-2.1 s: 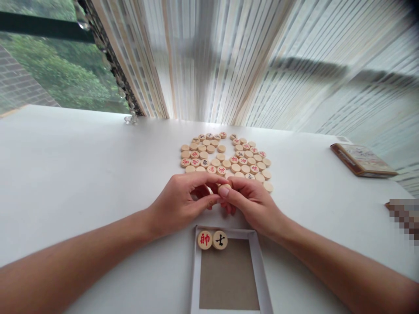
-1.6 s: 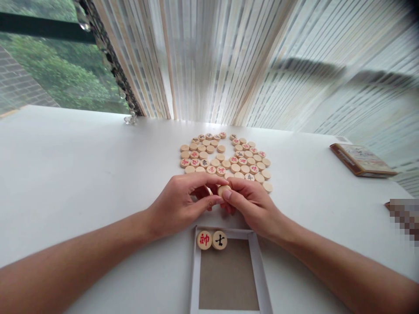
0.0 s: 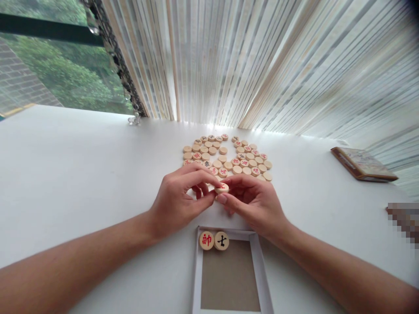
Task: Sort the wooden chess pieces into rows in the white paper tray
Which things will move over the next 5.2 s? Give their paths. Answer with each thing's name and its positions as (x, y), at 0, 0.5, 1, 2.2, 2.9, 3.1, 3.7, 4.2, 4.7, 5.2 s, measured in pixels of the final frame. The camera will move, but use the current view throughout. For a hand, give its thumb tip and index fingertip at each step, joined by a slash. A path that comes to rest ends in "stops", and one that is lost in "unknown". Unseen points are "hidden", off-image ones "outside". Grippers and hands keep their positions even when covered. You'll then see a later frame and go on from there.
wooden chess piece with red 士: (222, 188) (222, 190) (222, 192) (239, 249) (234, 243) stops
left hand: (219, 192)/(223, 190) (219, 190)/(220, 178) (219, 193)/(221, 179) (216, 194)/(222, 183) (216, 194)/(222, 186) (217, 195)/(222, 185) (215, 195)/(222, 185) (182, 150)/(187, 148) (195, 163)/(198, 166) (194, 167)/(201, 170)
right hand: (214, 202)/(220, 189) (214, 203)/(221, 186) (221, 200)/(214, 193) (242, 256)/(234, 249) (239, 248)/(232, 241) (238, 248)/(232, 243) (252, 246)/(244, 234) (247, 127)/(245, 132) (249, 140)/(246, 142) (219, 139)/(218, 135)

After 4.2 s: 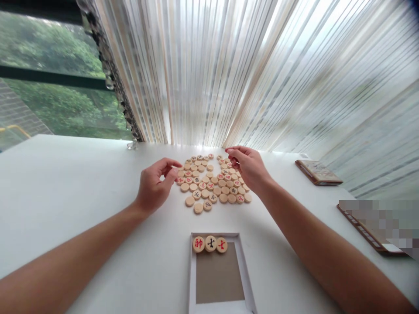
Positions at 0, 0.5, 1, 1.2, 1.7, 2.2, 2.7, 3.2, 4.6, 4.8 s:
second wooden chess piece with red 士: (211, 156) (211, 156) (210, 156) (215, 156) (213, 179) (204, 192) (204, 192) (203, 193) (206, 197) (206, 199)
left hand: (177, 169)/(181, 168) (188, 180)/(191, 182) (187, 182)/(193, 185) (187, 183)/(193, 186) (187, 184)/(194, 185) (201, 193)/(203, 192) (204, 195)/(204, 193) (206, 196)/(209, 193) (207, 204)/(213, 194) (209, 207)/(213, 198)
right hand: (226, 150)/(226, 153) (231, 158)/(229, 159) (207, 157)/(207, 154) (208, 156)/(209, 152) (213, 182)/(211, 177) (206, 192)/(205, 188) (204, 196)/(205, 188) (202, 197)/(206, 192) (200, 206)/(206, 198) (200, 201)/(207, 202)

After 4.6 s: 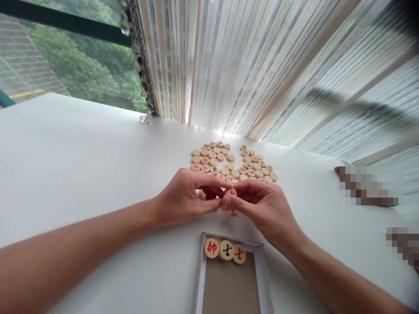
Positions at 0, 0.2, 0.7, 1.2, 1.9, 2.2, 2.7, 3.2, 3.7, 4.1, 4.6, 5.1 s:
second wooden chess piece with red 士: (230, 194) (230, 197) (228, 190) (232, 195) (229, 190) (232, 194) (229, 192) (229, 187) stops
left hand: (228, 203)/(238, 191) (230, 207)/(238, 196) (229, 199)/(236, 184) (227, 203)/(240, 191) (230, 199)/(239, 181) (226, 202)/(240, 187) (230, 201)/(236, 185) (230, 197)/(232, 182) (230, 198)/(232, 183) (229, 196)/(231, 180) stops
right hand: (222, 205)/(227, 194) (224, 199)/(229, 200) (226, 197)/(221, 188) (222, 209)/(230, 199) (228, 194)/(221, 190) (223, 204)/(227, 196) (228, 195)/(222, 194) (229, 193)/(229, 188) (228, 196)/(229, 182) (228, 196)/(227, 180) (227, 199)/(229, 180) (226, 200)/(230, 180)

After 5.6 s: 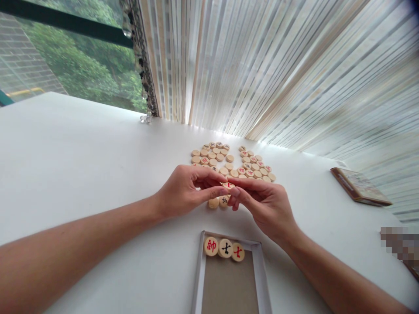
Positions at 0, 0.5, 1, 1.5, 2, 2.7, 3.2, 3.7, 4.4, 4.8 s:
second wooden chess piece with red 士: (228, 187) (228, 189) (229, 195) (229, 191) (228, 194) (229, 197) (230, 195) (228, 190) (229, 198) (233, 198)
left hand: (230, 193)/(229, 184) (227, 201)/(233, 183) (231, 205)/(236, 198) (229, 202)/(234, 187) (230, 205)/(235, 195) (230, 206)/(235, 193) (228, 205)/(233, 192) (226, 195)/(226, 190) (222, 198)/(226, 199) (223, 199)/(227, 199)
right hand: (228, 192)/(224, 182) (225, 194)/(224, 200) (222, 196)/(230, 206) (223, 199)/(229, 200) (224, 192)/(232, 206) (224, 196)/(231, 205) (223, 203)/(228, 201) (225, 200)/(226, 192) (224, 211)/(219, 193) (228, 209)/(225, 199)

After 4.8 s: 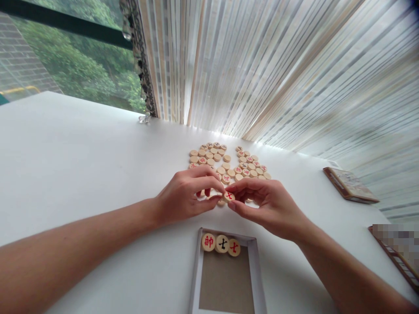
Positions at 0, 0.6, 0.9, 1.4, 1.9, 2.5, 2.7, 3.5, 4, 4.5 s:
second wooden chess piece with red 士: (229, 196) (254, 231) (246, 247) (237, 249) stops
left hand: (220, 197)/(224, 197) (215, 187)/(222, 189) (215, 186)/(223, 187) (216, 185)/(222, 188) (215, 186)/(222, 187) (216, 186)/(222, 188) (217, 186)/(222, 188) (216, 185)/(222, 187) (216, 182)/(221, 184) (215, 179)/(218, 177)
right hand: (224, 207)/(222, 197) (254, 237)/(255, 228) (248, 256)/(248, 248) (241, 255)/(241, 250) (240, 254)/(239, 247) (240, 254)/(240, 248) (240, 256)/(242, 248) (251, 239)/(256, 233) (261, 214)/(262, 221) (260, 213)/(262, 223)

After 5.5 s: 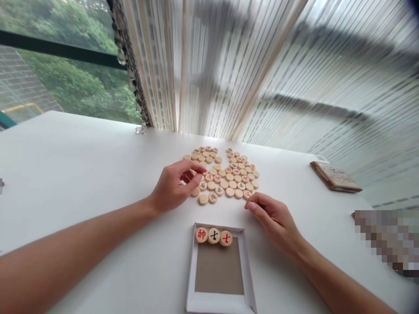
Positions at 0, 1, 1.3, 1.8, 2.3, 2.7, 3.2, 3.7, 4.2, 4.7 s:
round wooden chess piece: (202, 149) (202, 149) (202, 149) (202, 147) (212, 143) (234, 163) (218, 156) (217, 158) (213, 159) (214, 154)
right hand: (247, 202)/(250, 214) (245, 191)/(245, 203) (221, 158)/(220, 162) (201, 151)/(202, 149) (210, 146)/(214, 147) (231, 167)/(233, 167) (217, 157)/(217, 157) (216, 160)/(215, 160) (210, 161)/(210, 166) (243, 137)/(243, 141)

